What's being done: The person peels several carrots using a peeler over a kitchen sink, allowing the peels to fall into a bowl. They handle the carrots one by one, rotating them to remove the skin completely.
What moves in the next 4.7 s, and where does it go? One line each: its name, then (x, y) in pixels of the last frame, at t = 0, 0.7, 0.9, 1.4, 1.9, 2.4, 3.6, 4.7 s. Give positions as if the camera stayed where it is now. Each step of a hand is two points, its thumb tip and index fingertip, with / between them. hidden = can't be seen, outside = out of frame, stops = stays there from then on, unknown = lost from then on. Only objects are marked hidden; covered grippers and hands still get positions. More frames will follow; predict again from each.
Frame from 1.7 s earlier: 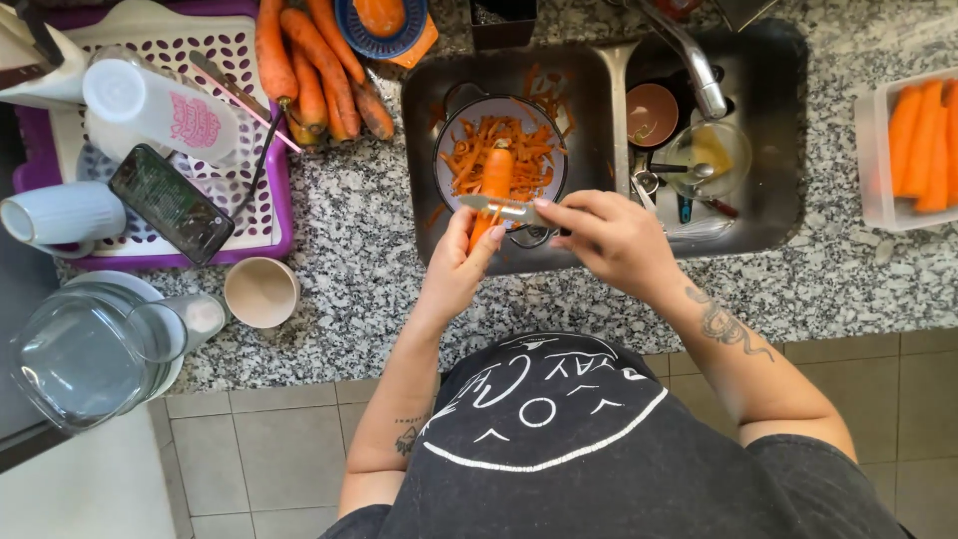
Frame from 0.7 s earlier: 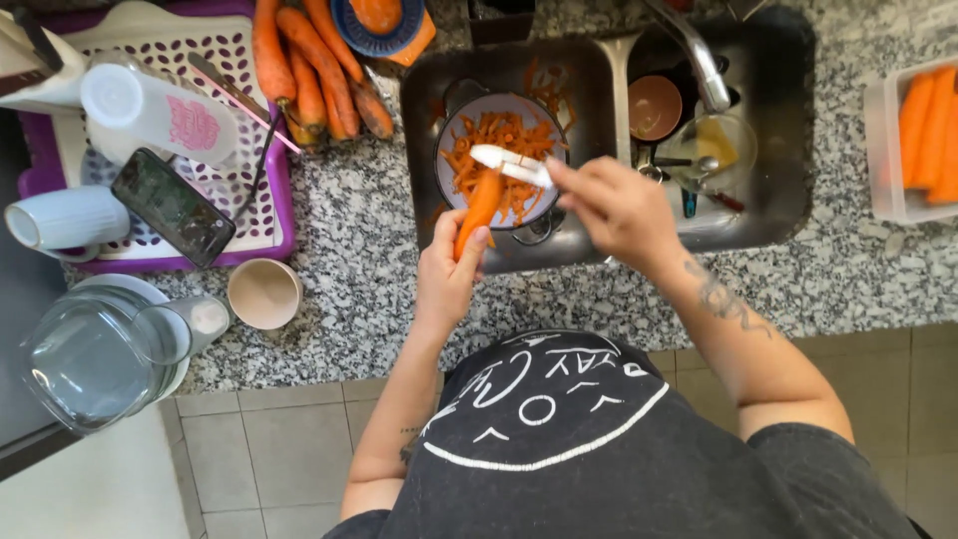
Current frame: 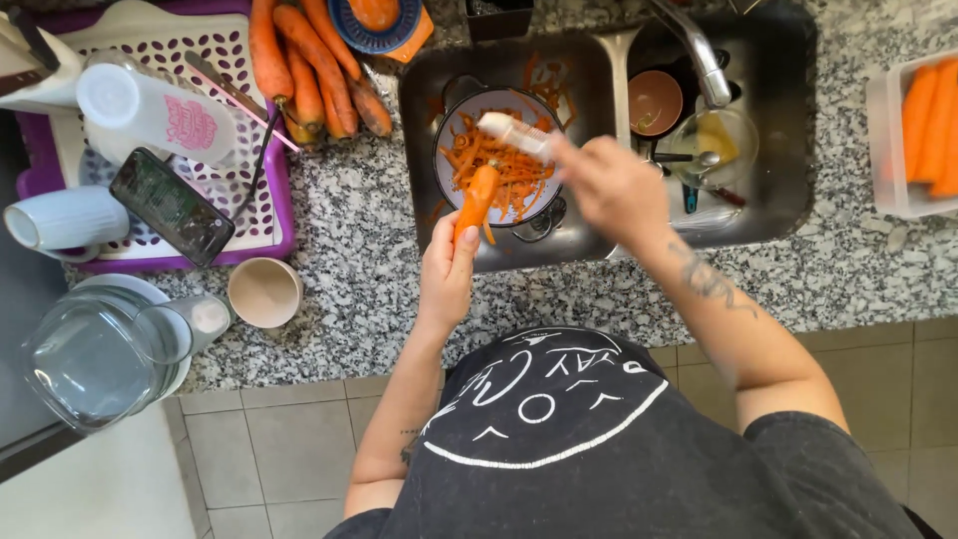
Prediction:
black-handled peeler: (548, 147) (507, 217) (558, 148) (559, 146) (551, 148) (531, 161) (550, 136) (544, 145)
slender carrot: (473, 217) (470, 232) (471, 232) (470, 229) (466, 231) (466, 225) (472, 233) (472, 243)
right hand: (558, 179)/(547, 152) (534, 223)/(518, 196) (562, 173)/(549, 146) (568, 169)/(559, 141) (561, 172)/(554, 146) (546, 190)/(534, 162) (555, 165)/(548, 145) (556, 165)/(546, 136)

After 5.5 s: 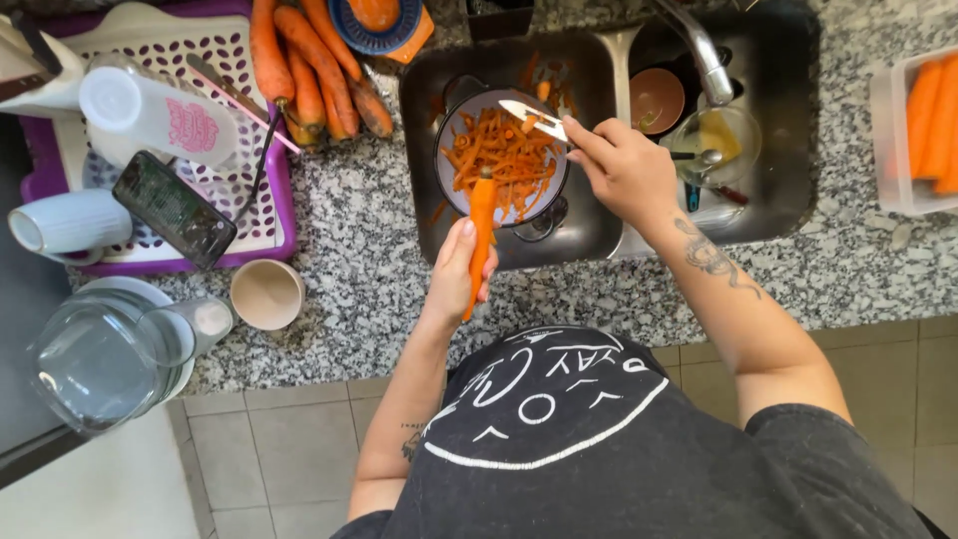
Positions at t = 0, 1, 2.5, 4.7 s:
black-handled peeler: (564, 132) (511, 218) (525, 207) hidden
slender carrot: (481, 240) (475, 224) (510, 240) hidden
left hand: (468, 220)/(494, 223) (492, 229)/(483, 210) (520, 250)/(516, 236) (485, 198)/(481, 178)
right hand: (568, 154)/(562, 127) (527, 223)/(511, 197) (530, 240)/(534, 219) unknown

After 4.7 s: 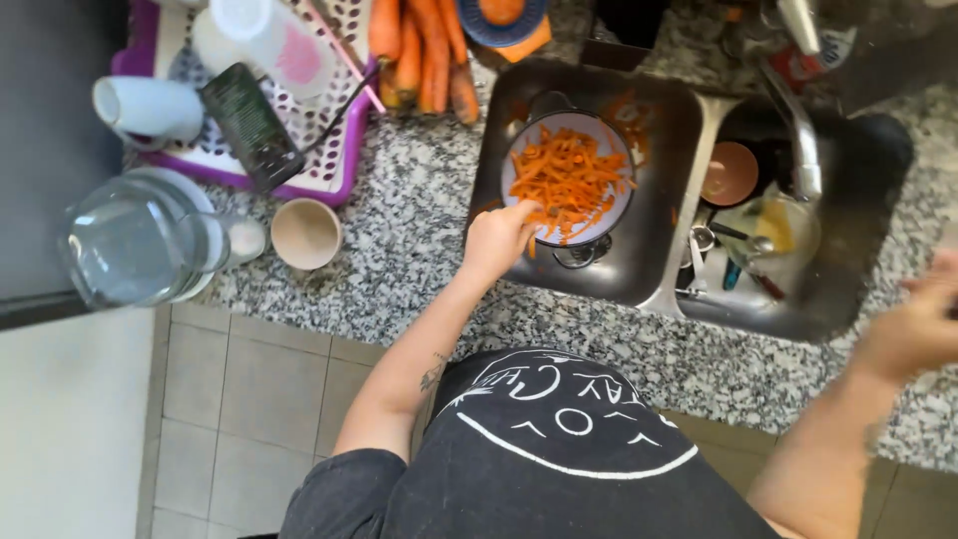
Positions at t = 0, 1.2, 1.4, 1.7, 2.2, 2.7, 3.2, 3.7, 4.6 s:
black-handled peeler: hidden hidden (595, 205) (604, 200) (597, 203) (590, 206) (562, 276) (606, 184) (655, 175)
thick curved carrot: (385, 21) (561, 186) (597, 242) (588, 248) (577, 234) (523, 217) (539, 212) (532, 222) (527, 231)
left hand: (535, 224)/(538, 204) (525, 228)/(521, 190) (565, 278)/(559, 233) (562, 282)/(558, 239) (550, 269)/(542, 231) (536, 258)/(519, 221) (549, 282)/(534, 229) (541, 272)/(531, 237) (534, 286)/(524, 244)

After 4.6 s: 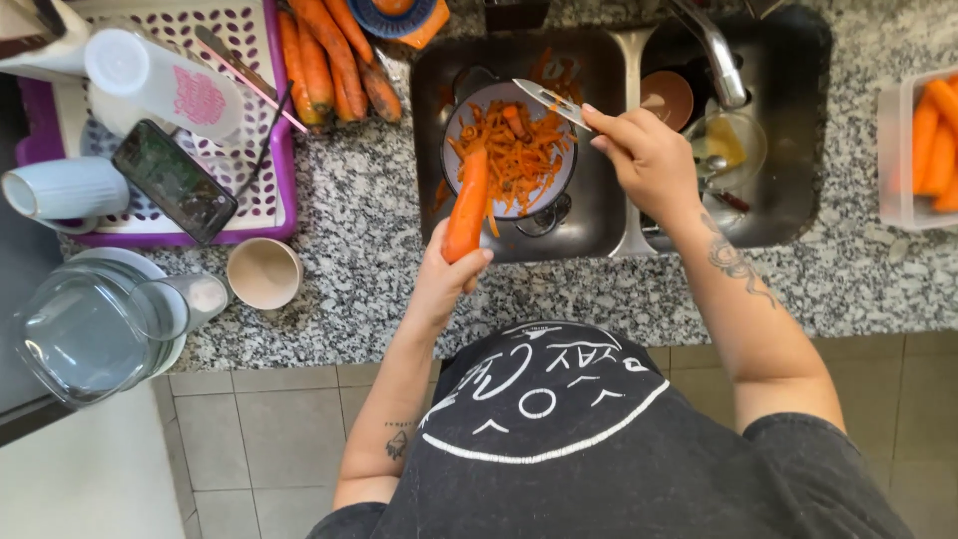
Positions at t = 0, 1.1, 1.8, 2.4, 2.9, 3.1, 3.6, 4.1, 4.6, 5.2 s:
black-handled peeler: (581, 117) (519, 234) (564, 144) (525, 177) (535, 176) (586, 133) (531, 188) (550, 154) (539, 137) (567, 144)
thick curved carrot: (470, 205) (483, 195) (482, 202) (472, 202) (478, 211) (479, 218) (477, 203) (482, 206) (510, 213) (487, 207)
left hand: (494, 258)/(476, 220) (501, 252)/(488, 213) (485, 241)/(479, 209) (481, 240)/(463, 208) (486, 252)/(463, 213) (481, 251)/(463, 218) (488, 245)/(467, 206) (485, 253)/(473, 214) (525, 264)/(511, 223) (499, 254)/(482, 228)
right hand: (592, 148)/(584, 126) (543, 247)/(523, 227) (578, 167)/(567, 143) (545, 180)/(525, 165) (554, 193)/(538, 173) (594, 150)/(585, 127) (555, 205)/(535, 186) (573, 174)/(553, 159) (521, 173)/(524, 166) (580, 169)/(564, 151)

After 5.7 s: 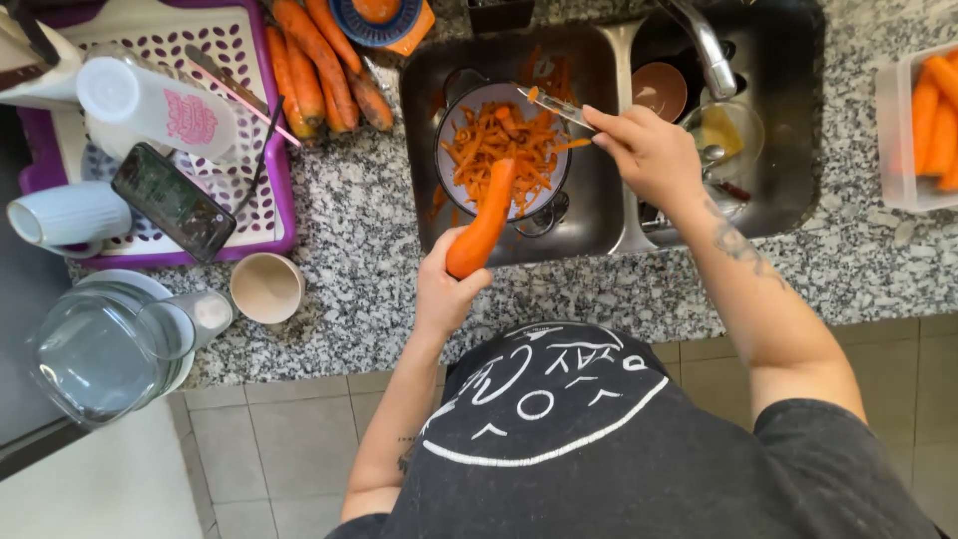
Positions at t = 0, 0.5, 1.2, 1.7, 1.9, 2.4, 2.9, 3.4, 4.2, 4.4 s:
black-handled peeler: (587, 120) (570, 148) (516, 212) (559, 132) (555, 148) (529, 183) (532, 136) (518, 212) (564, 181) (539, 268)
thick curved carrot: (488, 223) (482, 226) (464, 212) (472, 212) (471, 209) (477, 225) (504, 211) (475, 198) (448, 230) (392, 285)
left hand: (487, 273)/(478, 234) (479, 276)/(471, 235) (483, 268)/(472, 242) (487, 271)/(473, 234) (486, 269)/(474, 234) (487, 275)/(478, 236) (528, 272)/(510, 232) (492, 253)/(479, 227) (468, 284)/(455, 256) (426, 326)/(408, 300)
right hand: (593, 145)/(579, 123) (585, 168)/(571, 146) (544, 220)/(524, 202) (570, 161)/(553, 142) (574, 174)/(558, 150) (554, 188)/(535, 164) (503, 166)/(511, 166) (537, 223)/(516, 197) (564, 183)/(568, 174) (529, 267)/(532, 268)

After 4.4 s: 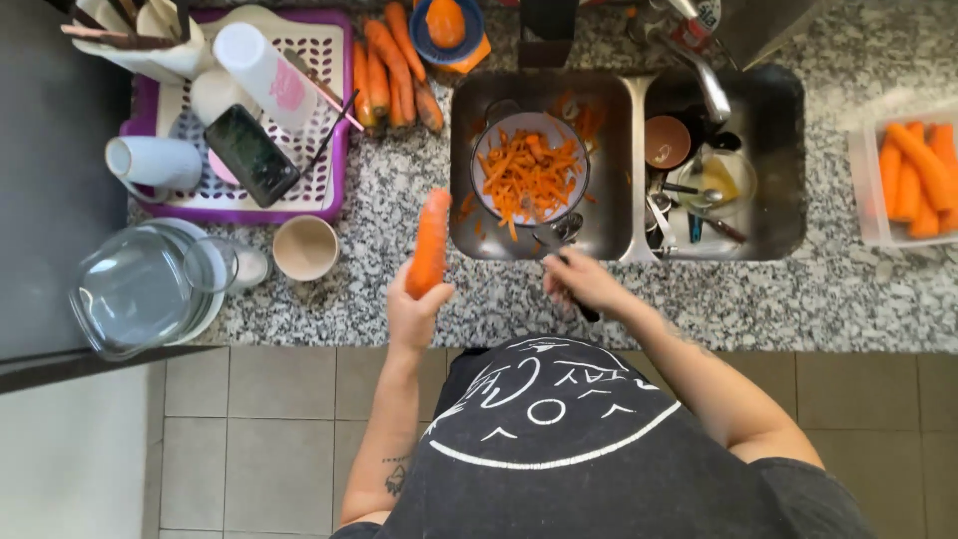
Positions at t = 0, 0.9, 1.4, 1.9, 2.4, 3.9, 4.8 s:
black-handled peeler: (557, 262) (733, 381) (570, 452) (782, 452) outside outside outside
thick curved carrot: (430, 246) (284, 412) (502, 488) (720, 486) outside outside outside
orange-yellow cloth: hidden hidden hidden hidden hidden outside (430, 332)
left hand: (454, 285)/(440, 263) (318, 452)/(312, 431) outside/(505, 506) outside/(730, 456) outside outside outside
right hand: (548, 258)/(550, 263) (679, 377)/(697, 367) (548, 458)/(535, 453) outside outside outside/(941, 369) (426, 371)/(397, 369)

